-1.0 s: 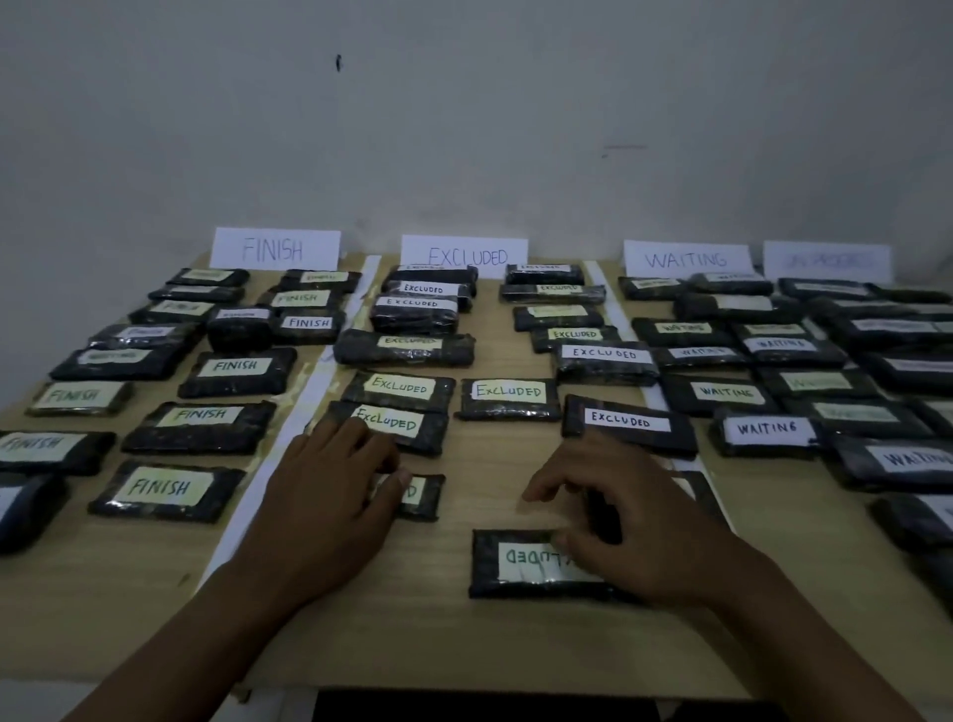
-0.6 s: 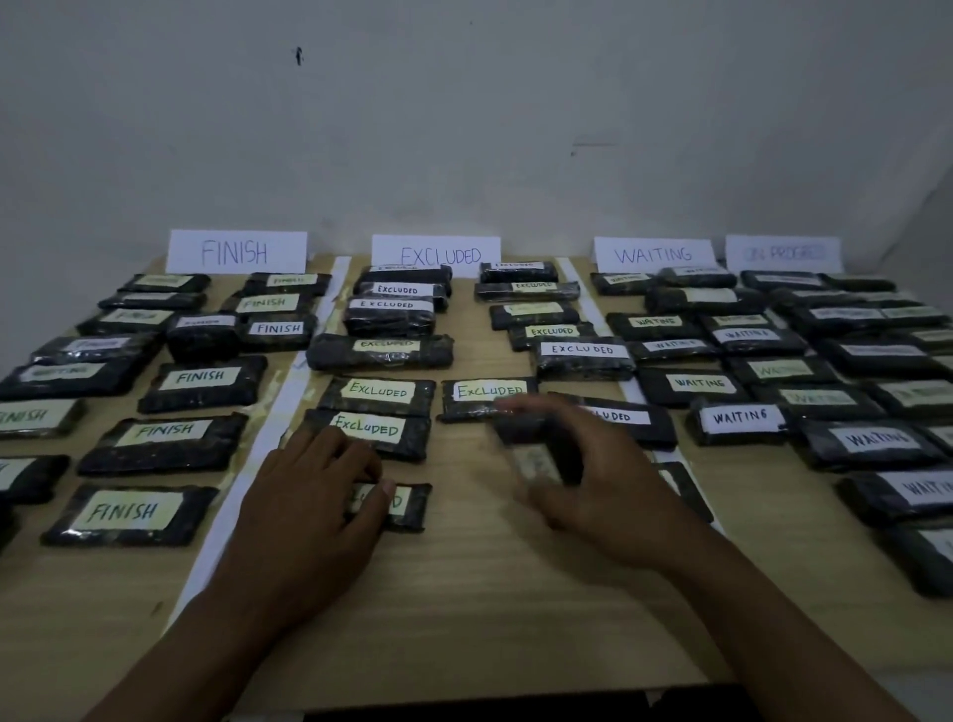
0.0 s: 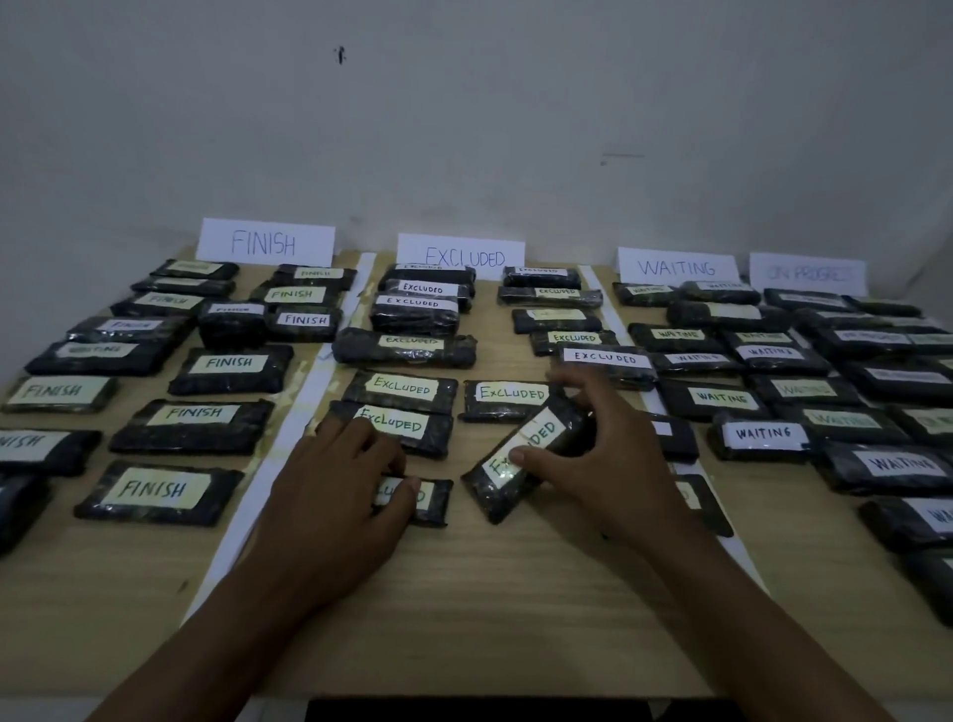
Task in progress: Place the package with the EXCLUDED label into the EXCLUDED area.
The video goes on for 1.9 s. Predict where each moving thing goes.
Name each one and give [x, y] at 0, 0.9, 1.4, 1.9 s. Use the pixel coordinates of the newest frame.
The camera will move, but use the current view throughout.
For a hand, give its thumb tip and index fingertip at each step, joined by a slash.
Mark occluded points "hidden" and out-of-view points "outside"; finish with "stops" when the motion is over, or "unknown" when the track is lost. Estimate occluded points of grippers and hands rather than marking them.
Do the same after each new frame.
right hand: [506, 451]/[540, 379] [528, 487]/[528, 454] [548, 494]/[552, 439] [611, 499]/[605, 473]

